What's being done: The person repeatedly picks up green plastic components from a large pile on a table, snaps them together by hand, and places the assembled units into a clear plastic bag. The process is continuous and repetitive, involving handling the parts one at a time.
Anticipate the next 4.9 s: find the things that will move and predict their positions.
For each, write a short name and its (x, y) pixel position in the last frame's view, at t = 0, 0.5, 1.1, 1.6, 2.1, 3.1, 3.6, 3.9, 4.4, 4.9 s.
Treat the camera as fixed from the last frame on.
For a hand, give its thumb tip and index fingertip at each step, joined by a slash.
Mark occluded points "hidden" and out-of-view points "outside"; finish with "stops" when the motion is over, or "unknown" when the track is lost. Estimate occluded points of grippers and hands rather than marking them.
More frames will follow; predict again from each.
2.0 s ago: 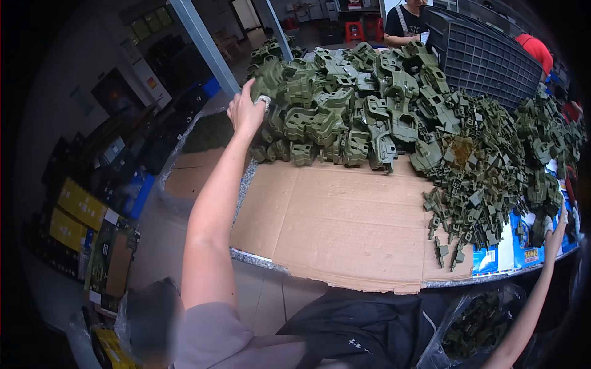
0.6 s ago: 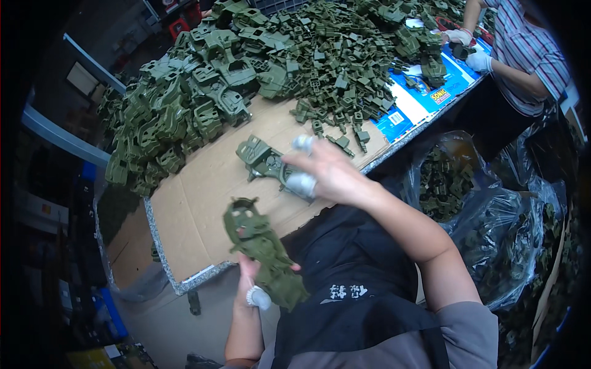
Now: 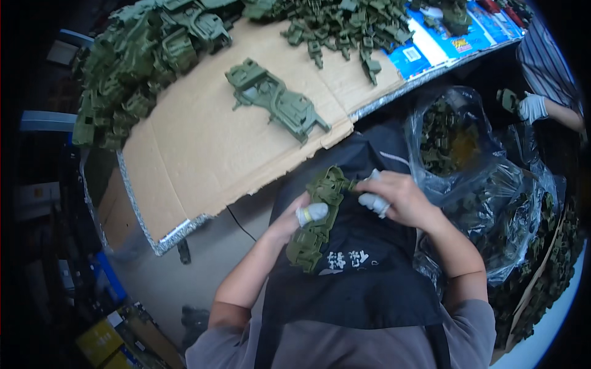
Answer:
green plastic half shell: (316, 220) (315, 218) (318, 221) (313, 218) (318, 219) (226, 241) (211, 224) (240, 225) (298, 254) (292, 246)
green plastic half shell: (275, 100) (275, 100) (275, 100) (275, 100) (275, 100) (267, 95) (244, 179) (251, 196) (301, 240) (298, 236)
small green plastic connector: (348, 185) (343, 192) (345, 193) (328, 177) (341, 180) (233, 155) hidden hidden hidden hidden
small green plastic connector: (370, 67) (370, 67) (370, 67) (364, 82) (340, 241) (291, 220) hidden hidden hidden hidden
left hand: (325, 207)/(329, 184) (331, 212)/(337, 191) (333, 212)/(339, 195) (311, 201)/(325, 192) (322, 199)/(325, 183) (239, 211)/(244, 181) (259, 195)/(234, 173) (241, 210)/(243, 182) (309, 254)/(316, 209) (299, 248)/(317, 207)
right hand: (368, 200)/(361, 186) (368, 204)/(352, 193) (363, 205)/(345, 197) (384, 105)/(378, 90) (368, 247)/(350, 241) (295, 130)/(274, 94) (299, 228)/(285, 186) (310, 238)/(296, 184) (346, 239)/(321, 216) (344, 232)/(318, 215)

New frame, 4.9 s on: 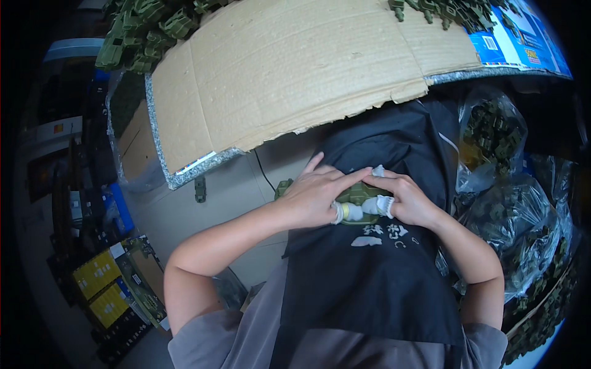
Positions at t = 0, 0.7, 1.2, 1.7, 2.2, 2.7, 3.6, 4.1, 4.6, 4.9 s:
green plastic half shell: (337, 203) (330, 199) (381, 177) (573, 257) (511, 76) hidden hidden hidden hidden hidden
green plastic half shell: (339, 194) (332, 188) (396, 167) (521, 196) (509, 66) hidden hidden hidden hidden hidden
green plastic half shell: hidden hidden hidden hidden hidden outside (200, 120) (338, 170) (347, 184) (347, 188)
green plastic half shell: hidden hidden hidden hidden hidden outside (330, 12) (349, 43) stops
small green plastic connector: hidden hidden hidden hidden hidden hidden hidden (513, 25) (386, 159) (385, 161)
left hand: (332, 207)/(366, 168) (330, 215)/(323, 168) (363, 214)/(333, 124) (378, 203)/(402, 114) (445, 107)/outside unknown
right hand: (383, 203)/(363, 176) (343, 202)/(320, 153) (404, 173)/(409, 106) (448, 192)/(473, 134) (526, 138)/(547, 109) unknown

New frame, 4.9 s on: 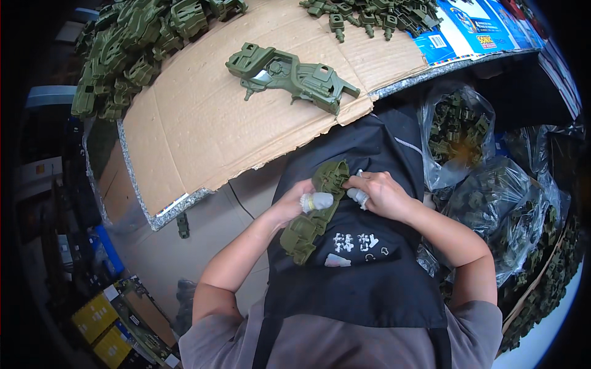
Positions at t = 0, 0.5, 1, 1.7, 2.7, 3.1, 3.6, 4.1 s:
green plastic half shell: (314, 211) (313, 194) (322, 197) (331, 208) (167, 32) (179, 41) (232, 89) (241, 128)
small green plastic connector: (344, 181) (336, 156) (351, 163) (352, 174) hidden hidden outside outside
small green plastic connector: hidden hidden (424, 30) (344, 231) hidden hidden (277, 141) (288, 170)
left hand: (329, 202)/(337, 184) (313, 175)/(325, 163) (316, 174)/(335, 172) (328, 186)/(335, 173) (167, 33)/(223, 14) (177, 47)/(216, 30) (187, 86)/(241, 58) (203, 123)/(247, 94)
right hand: (363, 195)/(349, 184) (398, 89)/(384, 73) (435, 41)/(427, 22) (371, 239)/(356, 234) outside outside outside outside

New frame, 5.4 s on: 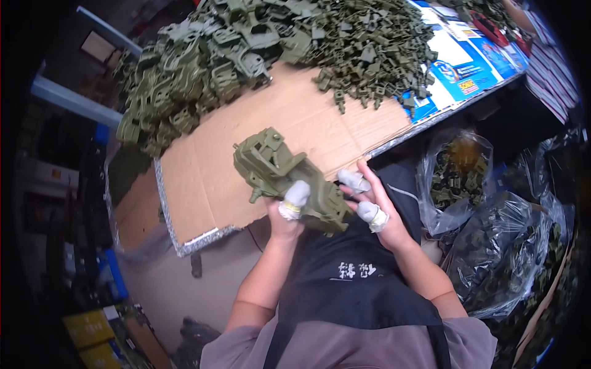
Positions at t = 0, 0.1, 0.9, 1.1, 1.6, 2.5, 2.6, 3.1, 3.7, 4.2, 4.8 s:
green plastic half shell: (289, 189) (301, 200) (325, 258) (327, 256) (329, 256) (331, 247) (330, 241) (366, 241) (414, 130) (455, 49) (461, 52)
green plastic half shell: (291, 175) (304, 187) (326, 251) (329, 250) (331, 249) (329, 239) (328, 233) (370, 233) (416, 121) (454, 46) (462, 49)
green plastic half shell: hidden hidden hidden hidden hidden hidden hidden hidden hidden (237, 18) (281, 76)
green plastic half shell: hidden hidden hidden hidden hidden hidden hidden hidden hidden (238, 12) (283, 64)
left hand: (284, 187)/(285, 167) (287, 193)/(293, 171) (326, 262)/(346, 235) (324, 260)/(345, 235) (326, 263)/(339, 224) (319, 262)/(317, 227) (327, 258)/(313, 212) (343, 258)/(350, 223) (340, 190)/(311, 115) (250, 11)/(214, 10) (293, 75)/(243, 47)
right hand: (351, 214)/(351, 171) (348, 226)/(335, 193) (364, 257)/(350, 234) (360, 260)/(351, 236) (353, 256)/(345, 234) (347, 241)/(310, 221) (348, 235)/(321, 206) (378, 248)/(362, 216) (450, 155)/(461, 127) (465, 75)/(471, 59) (311, 124)/(327, 52)

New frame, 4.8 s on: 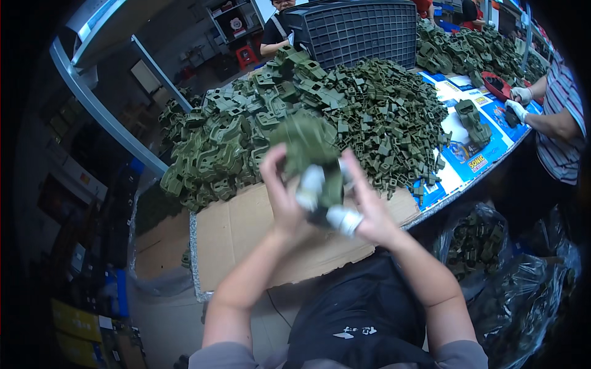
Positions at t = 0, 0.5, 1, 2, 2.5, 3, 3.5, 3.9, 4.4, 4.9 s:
green plastic half shell: (307, 175) (288, 256) (272, 298) (333, 318) (332, 319) (335, 321) (341, 309) (340, 313) (343, 315) (346, 313)
green plastic half shell: (311, 159) (293, 243) (308, 235) stops
small green plastic connector: hidden hidden hidden (358, 298) (357, 302) (361, 301) (362, 282) (358, 285) (362, 288) (366, 288)
small green plastic connector: hidden hidden hidden hidden hidden hidden (432, 186) (404, 256) (350, 333) (348, 330)
left hand: (317, 175)/(279, 146) (307, 283)/(260, 242) (250, 309)/(279, 281) (347, 307)/(353, 297) (347, 311)/(353, 299) (347, 324)/(351, 303) (341, 296)/(350, 287) (334, 297)/(351, 301) (343, 300)/(349, 290) (349, 301)/(350, 292)
right hand: (329, 217)/(346, 154) (321, 279)/(316, 228) (375, 190)/(368, 171) (371, 307)/(366, 298) (373, 313)/(364, 304) (374, 313)/(363, 303) (439, 179)/(441, 164) (410, 268)/(406, 253) (368, 339)/(356, 333) (368, 337)/(354, 335)

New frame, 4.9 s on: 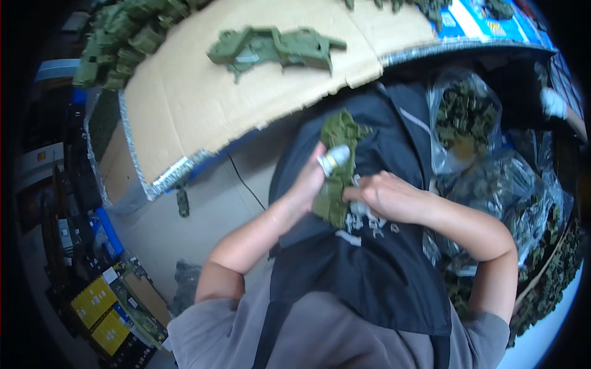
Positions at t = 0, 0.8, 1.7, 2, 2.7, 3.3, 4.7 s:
green plastic half shell: (337, 168) (231, 116) (317, 196) (316, 195) (323, 187) (330, 190) (402, 138)
green plastic half shell: (275, 49) (239, 98) (319, 186) (317, 186) (322, 178) (328, 180) (396, 115)
left hand: (341, 149)/(339, 138) (252, 116)/(230, 93) (321, 198)/(349, 162) (319, 198)/(344, 162) (300, 209)/(289, 166) (319, 204)/(313, 164) (343, 154)/(324, 62)
right hand: (372, 204)/(354, 201) (300, 165)/(287, 111) (374, 193)/(356, 161) (366, 198)/(348, 170) (307, 204)/(291, 160) (342, 189)/(303, 141) (446, 159)/(462, 109)

